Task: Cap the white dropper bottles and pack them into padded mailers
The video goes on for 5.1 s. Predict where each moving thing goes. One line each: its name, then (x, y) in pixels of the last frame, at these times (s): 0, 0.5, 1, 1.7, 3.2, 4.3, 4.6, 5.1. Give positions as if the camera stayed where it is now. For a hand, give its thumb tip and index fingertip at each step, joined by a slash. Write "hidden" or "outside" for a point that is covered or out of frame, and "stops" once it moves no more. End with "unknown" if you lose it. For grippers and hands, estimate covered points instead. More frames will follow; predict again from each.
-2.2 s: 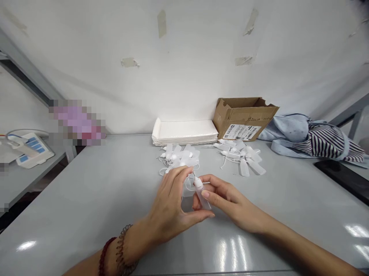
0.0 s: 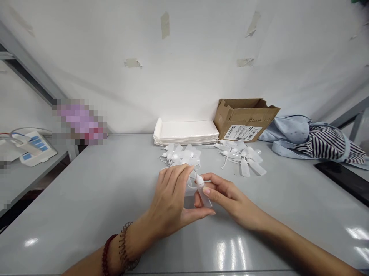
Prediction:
white dropper bottle: (204, 192) (202, 194) (189, 175) (202, 177) stops
white dropper bottle: (234, 156) (234, 156) (233, 156) (232, 157) (215, 177) (212, 189) stops
left hand: (214, 210)/(198, 169) (207, 203)/(198, 173) (193, 184)/(181, 161) (194, 186)/(171, 177) (188, 173)/(190, 173) (193, 181)/(191, 182) (193, 181)/(191, 182) (193, 185)/(193, 189)
right hand: (203, 186)/(193, 185) (201, 190)/(192, 189) (226, 156)/(224, 157) (232, 158)/(227, 155) (211, 180)/(209, 174) (208, 192)/(201, 185) (210, 191)/(202, 184) (214, 193)/(199, 186)

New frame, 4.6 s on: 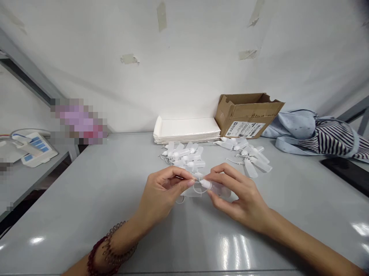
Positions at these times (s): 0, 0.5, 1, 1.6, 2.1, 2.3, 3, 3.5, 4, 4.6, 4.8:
white dropper bottle: (214, 188) (216, 188) (217, 195) (217, 191) (222, 196) (221, 202) (222, 204) (222, 204) (221, 201) (219, 194) (218, 195)
left hand: (194, 180)/(192, 181) (195, 185)/(194, 189) (198, 195)/(200, 204) (201, 191)/(203, 192) (207, 199)/(207, 203) (208, 209)/(208, 210) (207, 211)/(210, 213) (208, 211)/(209, 212) (208, 206)/(209, 209) (203, 193)/(203, 199) (202, 193)/(203, 200)
right hand: (212, 190)/(203, 183) (216, 193)/(201, 186) (215, 180)/(205, 185) (215, 176)/(209, 187) (216, 178)/(212, 191) (215, 182)/(213, 197) (215, 186)/(212, 201) (217, 186)/(212, 200) (215, 183)/(213, 198) (218, 179)/(214, 191) (217, 180)/(211, 190)

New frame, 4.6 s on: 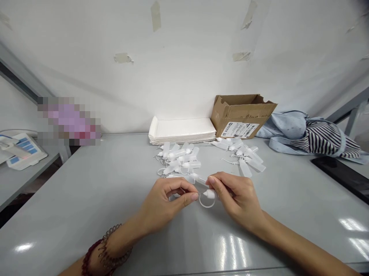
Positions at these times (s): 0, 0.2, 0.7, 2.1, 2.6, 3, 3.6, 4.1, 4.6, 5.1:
white dropper bottle: (213, 195) (212, 195) (211, 194) (208, 198) (193, 163) (190, 160) stops
white dropper bottle: (244, 168) (244, 168) (244, 168) (244, 168) (241, 164) (240, 162) (214, 171) (213, 171) (205, 184) (205, 184)
left hand: (198, 194)/(198, 200) (196, 194)/(198, 201) (196, 195)/(199, 202) (193, 197)/(199, 204) (175, 169)/(180, 168) (160, 163)/(163, 157) (192, 186)/(195, 179) (183, 175)/(188, 176) (183, 177)/(189, 176) (183, 176)/(188, 179)
right hand: (212, 180)/(208, 191) (211, 180)/(206, 190) (210, 180)/(206, 191) (203, 186)/(203, 196) (229, 151)/(237, 163) (241, 167)/(248, 172) (210, 173)/(213, 170) (211, 173)/(212, 168) (206, 185)/(200, 179) (206, 186)/(201, 180)

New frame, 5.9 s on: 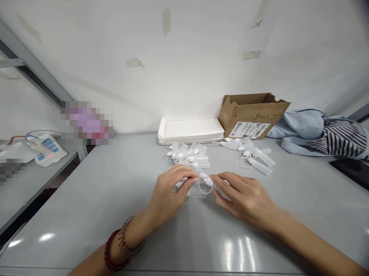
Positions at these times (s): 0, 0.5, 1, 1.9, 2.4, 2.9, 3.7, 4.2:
white dropper bottle: (216, 186) (224, 197) (224, 195) (221, 191) (220, 191) (220, 189) (224, 209) (219, 191)
left hand: (195, 179)/(201, 182) (202, 189)/(208, 194) (203, 192)/(211, 196) (202, 190)/(209, 198) (202, 189)/(209, 195) (200, 186)/(208, 188) (209, 217)/(212, 214) (199, 185)/(204, 189)
right hand: (217, 187)/(212, 181) (224, 198)/(215, 198) (219, 197)/(221, 204) (217, 192)/(224, 202) (217, 190)/(222, 202) (217, 186)/(222, 202) (221, 209)/(222, 221) (213, 194)/(211, 197)

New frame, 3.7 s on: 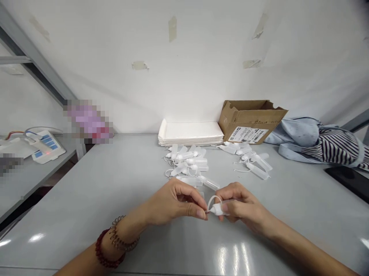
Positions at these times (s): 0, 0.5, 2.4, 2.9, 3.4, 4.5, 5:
white dropper bottle: (223, 209) (218, 192) (187, 156) hidden hidden hidden hidden
white dropper bottle: (258, 172) (258, 172) (255, 174) (227, 175) (227, 178) (222, 189) (225, 191)
left hand: (208, 217)/(211, 214) (199, 186)/(204, 190) (182, 166)/(184, 164) (199, 186)/(200, 172) (194, 179)/(199, 183) (200, 186)/(208, 190) (201, 189)/(211, 191)
right hand: (219, 210)/(220, 222) (212, 195)/(210, 198) (252, 173)/(257, 178) (220, 177)/(222, 175) (219, 179)/(222, 182) (214, 186)/(212, 195) (215, 189)/(216, 199)

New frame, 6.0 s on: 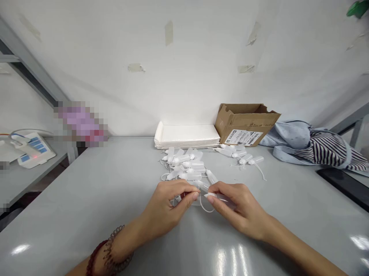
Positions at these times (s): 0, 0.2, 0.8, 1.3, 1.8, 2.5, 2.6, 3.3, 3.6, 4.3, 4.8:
white dropper bottle: (219, 200) (220, 200) (219, 203) (220, 208) (216, 201) (214, 204) (215, 204) (217, 202) (216, 201) (190, 164) (191, 162)
white dropper bottle: (212, 177) (212, 177) (212, 177) (212, 177) (212, 177) (212, 177) (212, 177) (212, 177) (212, 177) (214, 178) (224, 169)
left hand: (197, 193)/(204, 199) (196, 191)/(201, 198) (197, 194)/(198, 205) (198, 200)/(199, 212) (193, 189)/(194, 203) (198, 193)/(197, 204) (198, 194)/(197, 204) (198, 191)/(201, 204) (199, 192)/(201, 200) (175, 163)/(175, 169) (179, 168)/(179, 166)
right hand: (210, 199)/(210, 204) (212, 200)/(211, 203) (212, 205)/(208, 200) (209, 211)/(208, 206) (206, 204)/(207, 200) (204, 203)/(205, 199) (204, 204)/(204, 199) (203, 204)/(205, 204) (203, 203)/(205, 206) (213, 176)/(214, 172) (224, 171)/(223, 173)

